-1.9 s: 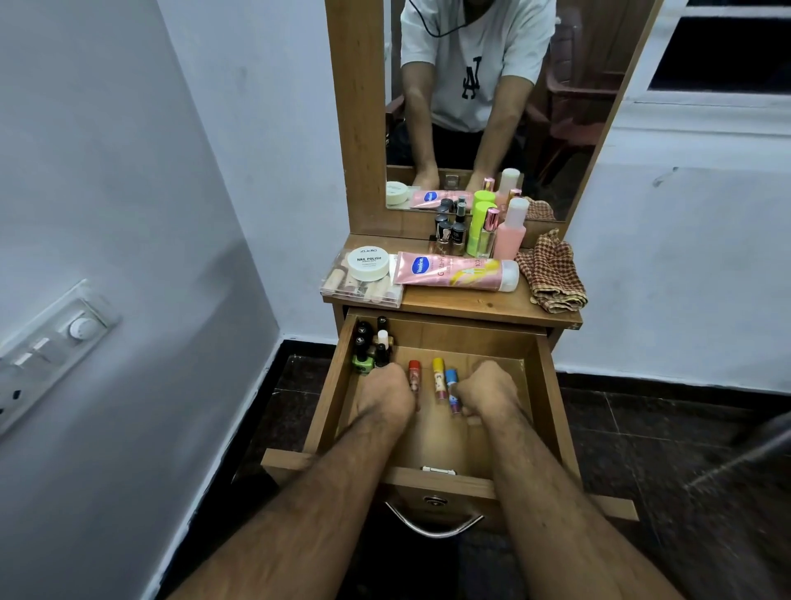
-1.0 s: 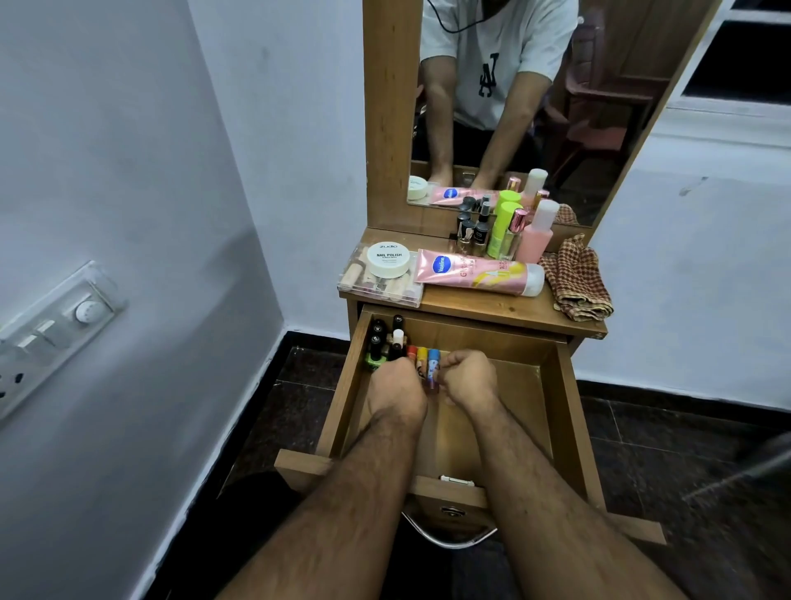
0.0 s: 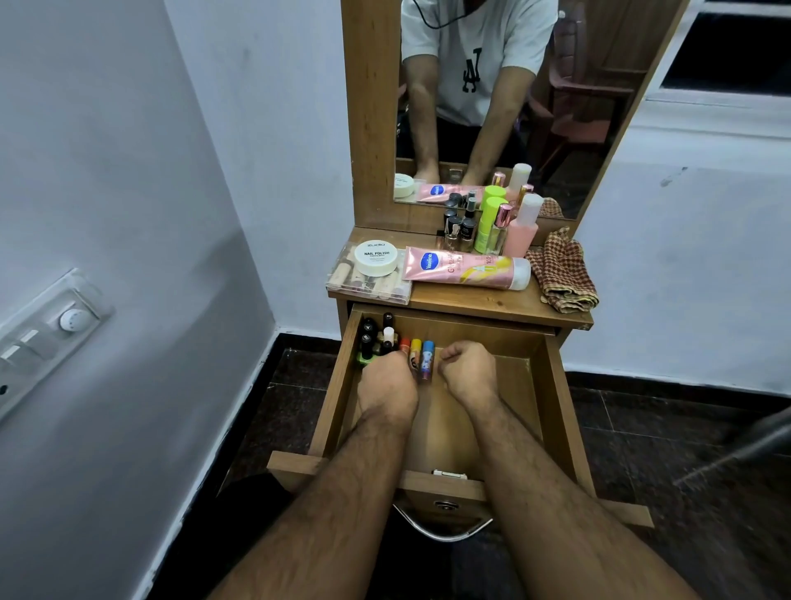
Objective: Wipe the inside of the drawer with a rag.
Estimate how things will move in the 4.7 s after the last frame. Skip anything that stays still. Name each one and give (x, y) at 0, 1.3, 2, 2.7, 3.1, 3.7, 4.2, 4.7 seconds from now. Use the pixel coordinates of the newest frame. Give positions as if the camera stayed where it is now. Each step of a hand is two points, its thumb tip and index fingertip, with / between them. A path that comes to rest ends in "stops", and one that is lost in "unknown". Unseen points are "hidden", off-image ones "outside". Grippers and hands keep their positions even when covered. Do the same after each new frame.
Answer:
small black-capped lip gloss vial: hidden hidden (427, 199) (461, 320) (453, 367) (435, 361) stops
left hand: (412, 370)/(405, 364) (445, 246)/(429, 242) (433, 212)/(409, 217) (443, 326)/(439, 324) (417, 372)/(419, 358) (418, 380)/(420, 367) (418, 379)/(425, 370) (421, 388)/(428, 376)
right hand: (439, 364)/(437, 360) (484, 255)/(481, 261) (473, 260)/(470, 267) (456, 318)/(458, 317) (454, 362)/(458, 362) (439, 356)/(437, 356) stops

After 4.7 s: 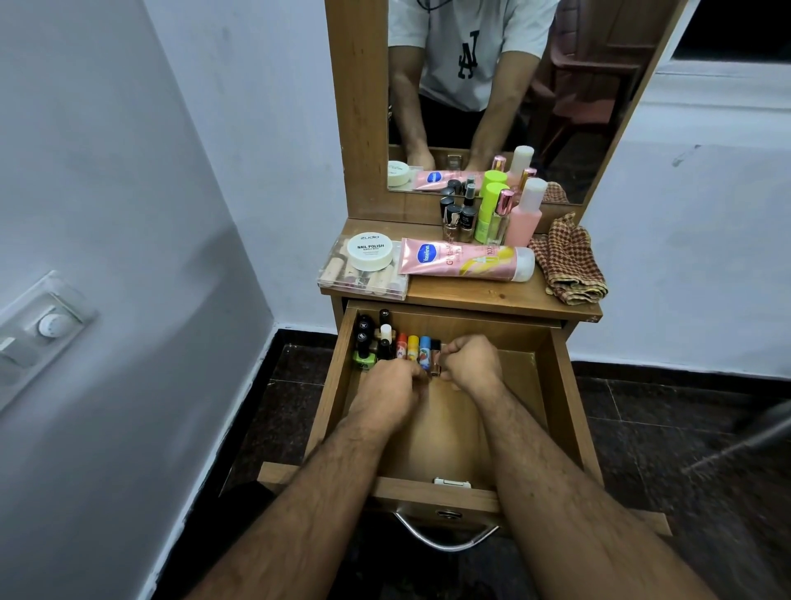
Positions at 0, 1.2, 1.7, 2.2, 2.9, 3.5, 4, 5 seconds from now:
pink Vaseline lotion tube: (466, 260) (442, 257) (444, 253) (485, 266) stops
round white nail polish wipes jar: (370, 250) (370, 250) (370, 250) (367, 249) (381, 237) (397, 249) (393, 249) (381, 257)
clear plastic box: (363, 272) (363, 272) (363, 272) (363, 272) (363, 272) (360, 268) (357, 266) (293, 253)
left hand: (421, 387)/(428, 373) (384, 285)/(376, 268) (370, 254)/(346, 226) (366, 267)/(350, 239) (378, 260)/(365, 225) (348, 263)/(322, 279) (349, 263)/(322, 279) (271, 256)/(269, 266)
right hand: (438, 354)/(439, 353) (441, 272)/(448, 237) (448, 248)/(450, 226) (391, 243)/(391, 238) (390, 245)/(394, 238) (405, 253)/(416, 243) (403, 256)/(414, 244) (388, 253)/(404, 254)

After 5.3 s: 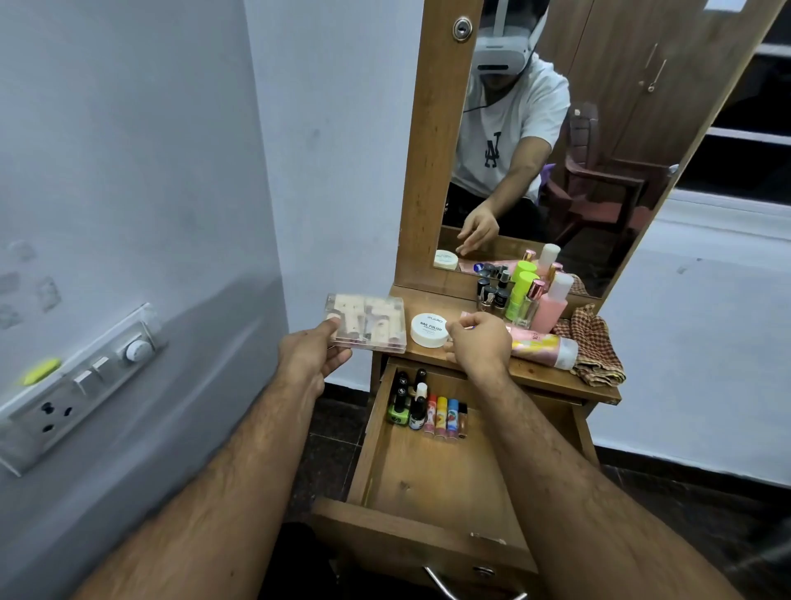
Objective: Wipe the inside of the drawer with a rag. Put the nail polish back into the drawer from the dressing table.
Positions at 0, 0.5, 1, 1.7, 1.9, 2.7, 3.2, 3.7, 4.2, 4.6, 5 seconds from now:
round white nail polish wipes jar: (429, 329) (429, 329) (429, 329) (429, 329) (429, 329) (429, 329) (429, 329) (429, 329) (427, 325) (436, 370) (432, 437)
clear plastic box: (366, 322) (428, 382) (448, 461) (433, 474) (433, 475) (426, 466) (429, 467) (428, 479) stops
left hand: (338, 320)/(335, 330) (398, 377)/(395, 388) (420, 467)/(404, 463) (401, 466)/(402, 462) (400, 467)/(402, 460) (411, 478)/(408, 468) (417, 469)/(417, 462) (419, 325)/(407, 311) (413, 320)/(411, 312) (421, 370)/(419, 358) (416, 436)/(411, 417)
right hand: (445, 319)/(453, 326) (463, 384)/(472, 384) (483, 470)/(489, 462) (460, 484)/(461, 488) (459, 482)/(460, 482) (465, 475)/(446, 467) (465, 462)/(457, 458) (463, 342)/(463, 325) (444, 338)/(440, 321) (454, 375)/(453, 362) (451, 455)/(447, 427)

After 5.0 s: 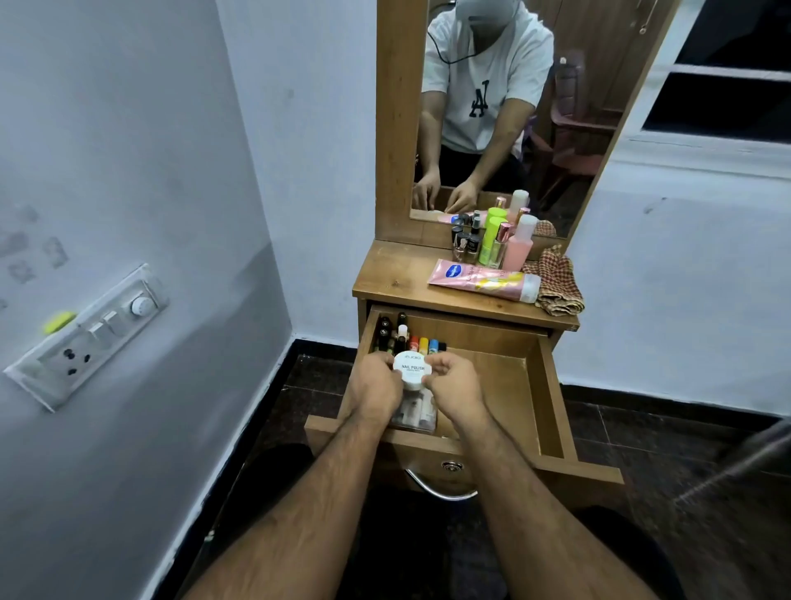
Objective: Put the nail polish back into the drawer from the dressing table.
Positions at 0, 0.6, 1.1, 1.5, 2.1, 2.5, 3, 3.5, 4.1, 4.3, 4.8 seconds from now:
round white nail polish wipes jar: (412, 369) (407, 386) (411, 386) (404, 380) stops
small glass bottle with shiny dark cap: hidden hidden hidden hidden (462, 243) (460, 244) (455, 244) (453, 231) (455, 314) (453, 339) (438, 349)
small glass bottle with black cap: hidden hidden hidden hidden (473, 241) (469, 245) (467, 243) (471, 231) (503, 314) (498, 346) (484, 358)
left hand: (396, 366)/(392, 351) (402, 395)/(386, 377) (400, 386)/(391, 373) (413, 341)/(411, 329) (454, 249)/(450, 234) (462, 251)/(453, 237) (459, 251)/(451, 239) (457, 240)/(448, 228) (462, 326)/(454, 310) (460, 352)/(454, 337) (444, 360)/(438, 343)
right hand: (429, 382)/(425, 360) (425, 395)/(417, 382) (426, 389)/(420, 378) (442, 350)/(440, 341) (477, 241)/(481, 233) (481, 251)/(481, 252) (474, 247)/(474, 245) (465, 236)/(477, 234) (492, 319)/(504, 314) (487, 352)/(495, 349) (479, 364)/(484, 361)

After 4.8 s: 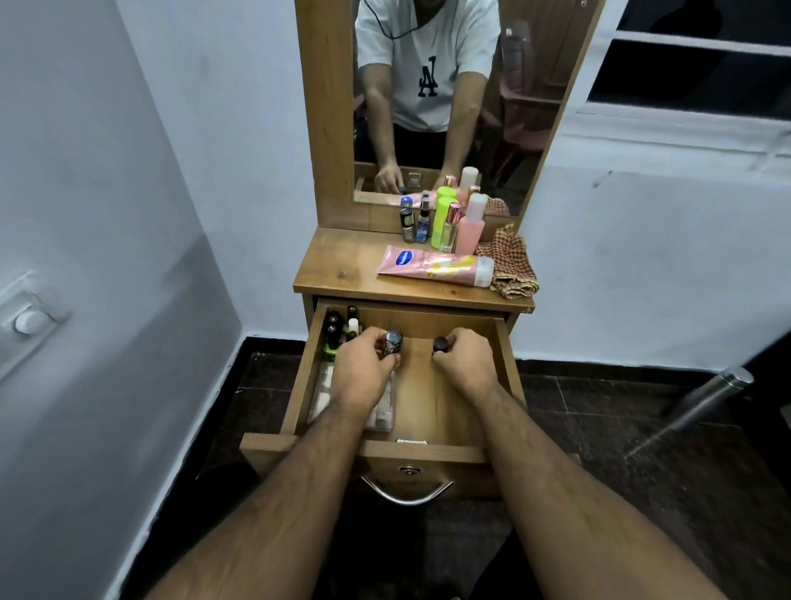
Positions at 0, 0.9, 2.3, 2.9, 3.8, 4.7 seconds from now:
small glass bottle with shiny dark cap: (392, 343) (396, 341) (412, 331) stops
small glass bottle with black cap: (441, 348) (436, 335) (429, 333) stops
left hand: (399, 354)/(391, 336) (400, 351)/(390, 330) (410, 341)/(405, 339) (410, 338)/(406, 336) (398, 330)/(396, 324) (408, 218)/(397, 202)
right hand: (436, 354)/(441, 350) (433, 343)/(442, 333) (431, 340)/(433, 335) (429, 338)/(430, 337) (437, 330)/(435, 327) (436, 188)/(428, 185)

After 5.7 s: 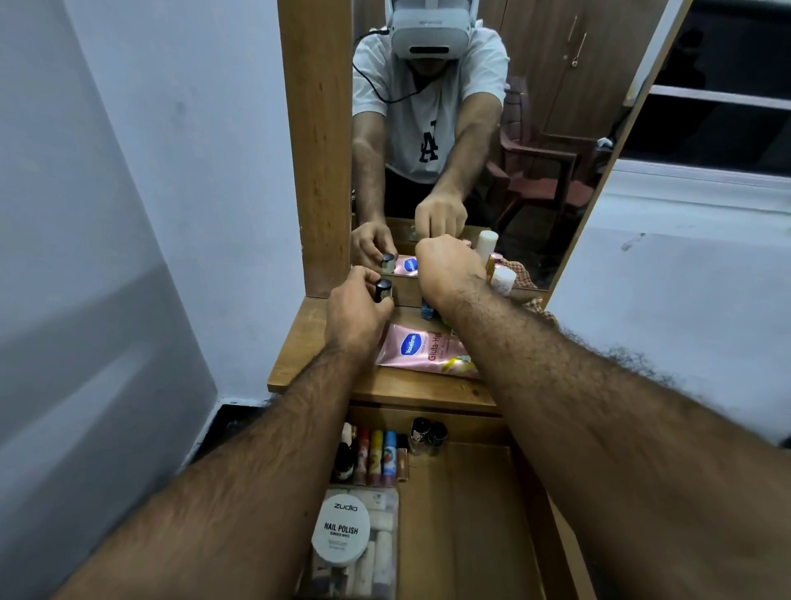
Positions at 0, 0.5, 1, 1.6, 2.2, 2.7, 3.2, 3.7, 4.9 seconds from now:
small dark-capped roll-on bottle: (383, 293) (387, 290) (389, 326) (414, 468) (414, 453) (416, 451) (417, 450) (419, 448) (426, 457)
slim blue spray bottle: (428, 308) (437, 312) (451, 318) (455, 492) (447, 477) (441, 454) (436, 454) (436, 452) (441, 468)
left hand: (390, 294)/(375, 272) (395, 294)/(382, 272) (399, 330)/(383, 304) (420, 475)/(413, 443) (419, 462)/(411, 435) (414, 464)/(403, 436) (411, 464)/(407, 451) (411, 462)/(406, 451) (417, 443)/(417, 427)
right hand: (426, 265)/(421, 265) (430, 279)/(421, 274) (454, 311)/(458, 294) (459, 490)/(456, 485) (450, 490)/(448, 477) (445, 463)/(445, 439) (444, 464)/(447, 447) (442, 463)/(443, 444) (478, 450)/(477, 441)

